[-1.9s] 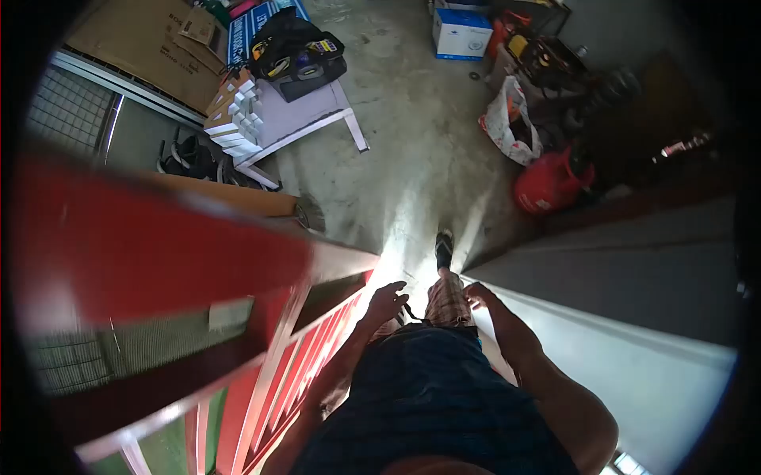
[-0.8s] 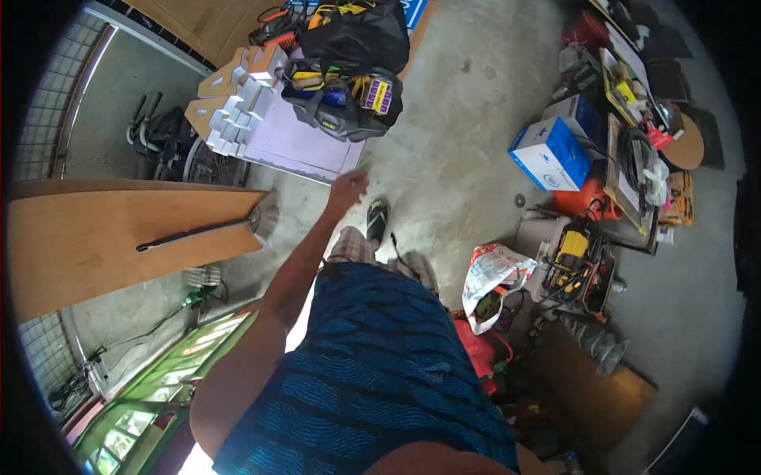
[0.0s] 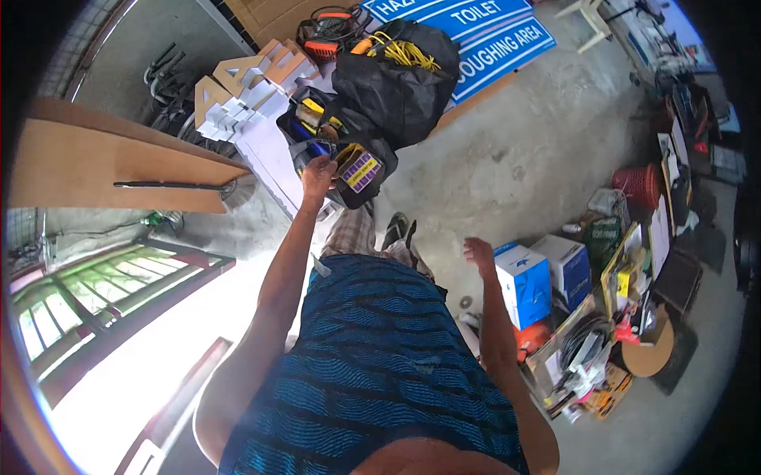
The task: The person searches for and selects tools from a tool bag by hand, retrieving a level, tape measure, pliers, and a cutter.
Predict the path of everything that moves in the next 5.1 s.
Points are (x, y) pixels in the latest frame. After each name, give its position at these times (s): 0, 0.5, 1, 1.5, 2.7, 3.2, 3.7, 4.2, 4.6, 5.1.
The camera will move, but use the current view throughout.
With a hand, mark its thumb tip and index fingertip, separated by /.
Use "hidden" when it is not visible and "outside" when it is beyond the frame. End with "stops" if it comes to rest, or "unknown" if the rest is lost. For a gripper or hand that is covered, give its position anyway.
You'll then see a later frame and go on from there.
blue tray of small tools: (313, 125) (313, 125) (313, 125) (313, 125) (313, 126) (312, 129) (311, 129) (285, 137) (234, 158) (257, 149)
left hand: (334, 162)/(328, 157) (386, 109)/(380, 93) (390, 89)/(381, 76) (324, 160)/(314, 160) (313, 132)/(317, 149) (311, 146)/(309, 152) (314, 146)/(311, 153) (284, 160)/(280, 159) (231, 172)/(233, 172) (258, 162)/(261, 161)
right hand: (469, 243)/(465, 238) (469, 112)/(467, 114) (418, 61)/(416, 61) (334, 149)/(328, 153) (333, 133)/(336, 131) (333, 141)/(332, 136) (319, 117)/(326, 129) (289, 129)/(300, 134) (237, 152)/(249, 156) (253, 155)/(267, 149)

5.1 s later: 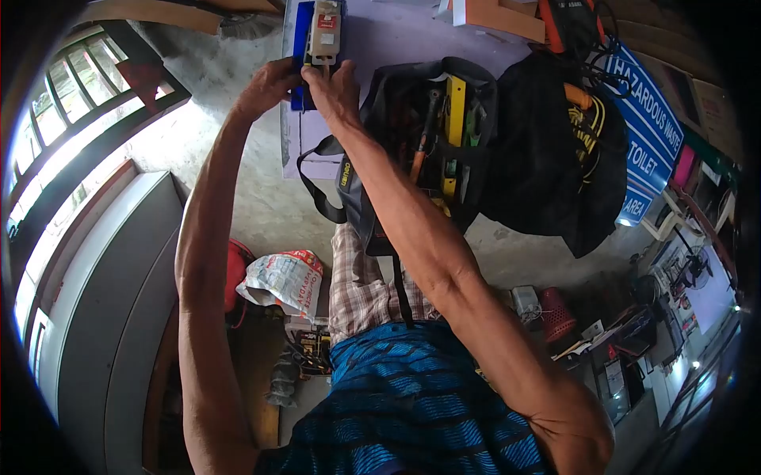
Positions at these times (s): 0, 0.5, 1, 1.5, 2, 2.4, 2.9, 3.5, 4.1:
grey and black tool bag: (422, 148) (422, 148) (428, 160) (427, 160) (431, 160) (418, 165) stops
blue tray of small tools: (319, 53) (318, 95) stops
purple and yellow rivet box: (416, 224) (416, 224) (416, 224) (416, 224) (416, 224) (416, 224) (416, 224) (420, 217) (442, 228)
yellow and grey pliers: (419, 213) (419, 213) (419, 213) (419, 213) (419, 213) (410, 212) (408, 215) (471, 185) (478, 181)
left hand: (301, 77)/(307, 73) (352, 177)/(359, 167) (396, 240)/(411, 217) (396, 243)/(408, 221) (383, 220)/(366, 198) (351, 178)/(339, 133) (346, 177)/(340, 132) (408, 241)/(413, 217) (425, 246)/(421, 218)
right hand: (303, 71)/(334, 70) (406, 202)/(399, 190) (456, 217)/(446, 205) (443, 211)/(431, 195) (445, 207)/(431, 195) (423, 223)/(422, 198) (431, 230)/(426, 197) (482, 162)/(452, 147) (492, 156)/(459, 144)

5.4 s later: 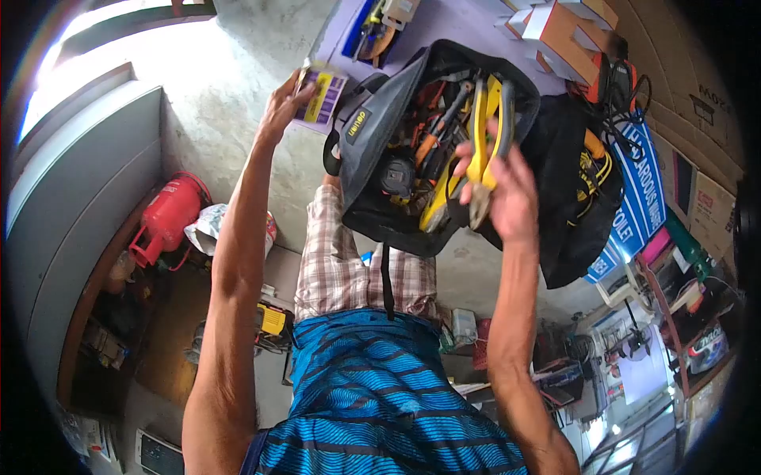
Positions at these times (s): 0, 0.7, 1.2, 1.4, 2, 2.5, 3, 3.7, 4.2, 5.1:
grey and black tool bag: (430, 147) (439, 144) (419, 146) (411, 149) (402, 150) (401, 159) (392, 155) (381, 147) (381, 146) (389, 168)
yellow and grey pliers: (485, 164) hidden hidden hidden hidden hidden hidden hidden hidden (351, 88)
yellow and grey handled cutter: (365, 140) (365, 140) (365, 140) (365, 140) (365, 140) (338, 145) (375, 153) (371, 186) (369, 188) hidden
left hand: (314, 82)/(314, 75) (379, 167)/(344, 107) (335, 174)/(323, 125) (318, 166)/(320, 129) (323, 155)/(317, 121) (317, 173)/(312, 137) (311, 158)/(307, 136) (308, 156)/(299, 138) (307, 158)/(297, 139) (368, 239)/(361, 228)
right hand: (500, 157)/(486, 121) (464, 15)/outside (410, 207)/(402, 200) (420, 226)/(422, 223) (369, 179)/(375, 155) (340, 145)/(345, 130) (372, 151)/(369, 144) (369, 193)/(362, 184) (368, 194)/(358, 185) (418, 237)/(428, 227)

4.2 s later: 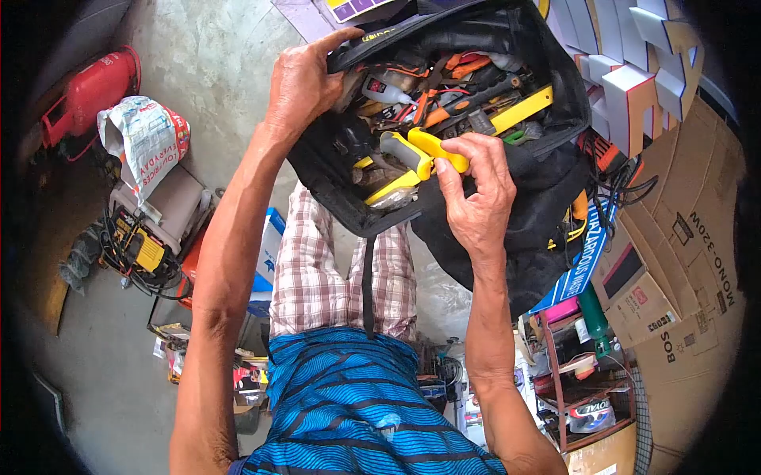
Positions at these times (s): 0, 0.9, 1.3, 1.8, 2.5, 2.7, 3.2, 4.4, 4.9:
grey and black tool bag: (435, 109) (452, 143) (450, 140) (450, 148) (453, 158) (451, 151) (451, 151) (449, 154) (443, 161)
green-handled scissors: (515, 135) (515, 135) (515, 135) (459, 120) (463, 127) (464, 139) (465, 141) (501, 181) (498, 182)
yellow spirit level: (466, 140) (466, 140) (462, 144) (456, 133) (451, 159) (458, 165) (463, 168) (467, 187) (466, 187)
left hand: (353, 64)/(359, 33) (408, 225)/(420, 208) (452, 194)/(434, 159) (419, 166)/(417, 146) (426, 175)/(426, 158) (429, 183)/(429, 163) (424, 192)/(426, 169) (342, 179)/(343, 156) (363, 175)/(353, 157)
right hand: (445, 163)/(448, 145) (463, 246)/(480, 238) (458, 247)/(474, 236) (460, 250)/(470, 232) (465, 252)/(475, 234) (492, 212)/(513, 191) (488, 161)/(486, 147) (512, 174)/(509, 156) (513, 177)/(507, 156)

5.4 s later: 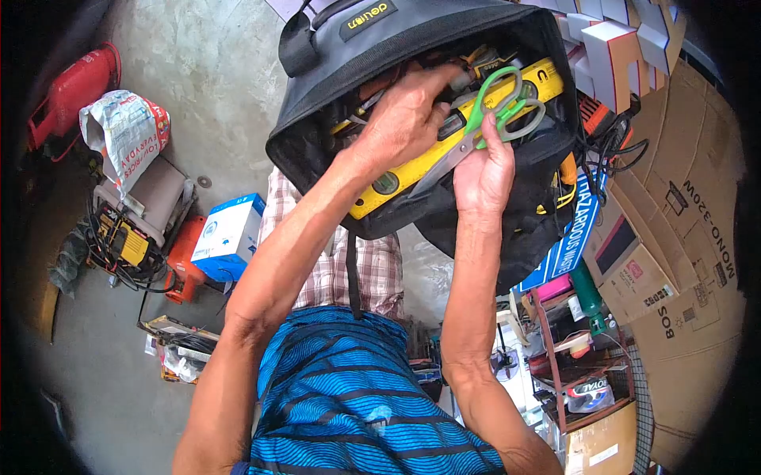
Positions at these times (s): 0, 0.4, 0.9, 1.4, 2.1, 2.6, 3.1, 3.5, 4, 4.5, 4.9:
grey and black tool bag: (422, 107) (422, 107) (422, 107) (415, 107) (408, 107) (406, 106) (405, 106) (405, 106) (409, 103) stops
green-handled scissors: (478, 128) (479, 124) (471, 121) (482, 113) (465, 132) stops
yellow spirit level: (452, 134) (453, 136) (448, 136) (445, 139) (442, 137) (442, 137) (442, 137) (436, 141) (437, 139) (438, 144) (438, 146)
left hand: (450, 114)/(451, 68) (477, 158)/(462, 98) (471, 154)/(463, 96) (468, 160)/(458, 118) (387, 116)/(392, 99) (380, 118)/(376, 86) (373, 119)/(375, 87) (357, 139)/(373, 115) (362, 189)/(386, 140) (370, 196)/(386, 150) (388, 207)/(382, 162)
right hand: (491, 116)/(486, 98) (487, 142)/(487, 119) (494, 88)/(488, 69) (457, 52)/(449, 45) (464, 41)/(474, 43) (448, 63)/(440, 58) (446, 60)/(432, 46) (440, 58)/(432, 50) (441, 65)/(445, 61) (438, 61)/(436, 59) (453, 71)/(448, 60)

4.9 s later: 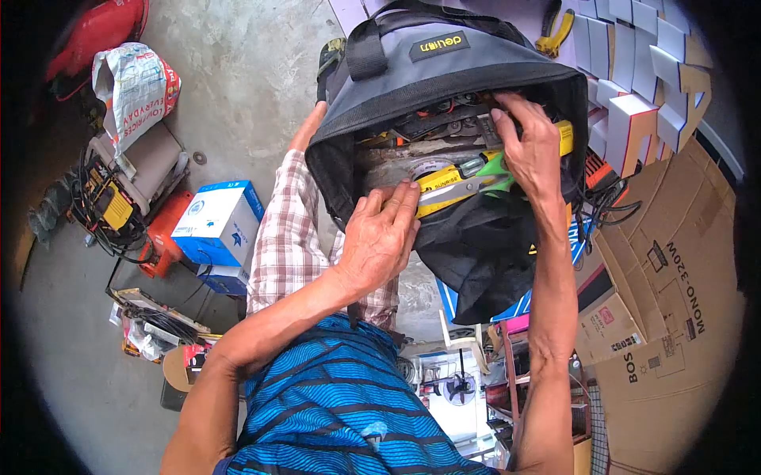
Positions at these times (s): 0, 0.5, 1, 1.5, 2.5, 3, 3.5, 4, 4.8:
grey and black tool bag: (446, 137) (469, 139) (472, 127) stops
black bag with yellow cable: (482, 259) (482, 259) (529, 254) (515, 241) stops
green-handled scissors: (482, 180) (482, 180) (482, 180) (482, 180) (529, 164) (513, 137) (498, 38) outside outside
yellow spirit level: (464, 178) (497, 174) (505, 190) (505, 190) (500, 177) (498, 159) (486, 143) (490, 167) (519, 204)
left hand: (409, 226)/(415, 184) (444, 256)/(470, 224) (525, 283)/(560, 245) (515, 223)/(535, 199) (522, 198)/(552, 147) (515, 162)/(507, 145) (527, 39)/(508, 35) outside outside
right hand: (498, 115)/(495, 103) (570, 272)/(571, 262) (473, 263)/(494, 248) (461, 301)/(468, 286) (421, 230)/(444, 216) (436, 185)/(466, 198) (415, 160)/(465, 174) (429, 195)/(454, 189) (456, 247)/(506, 236)

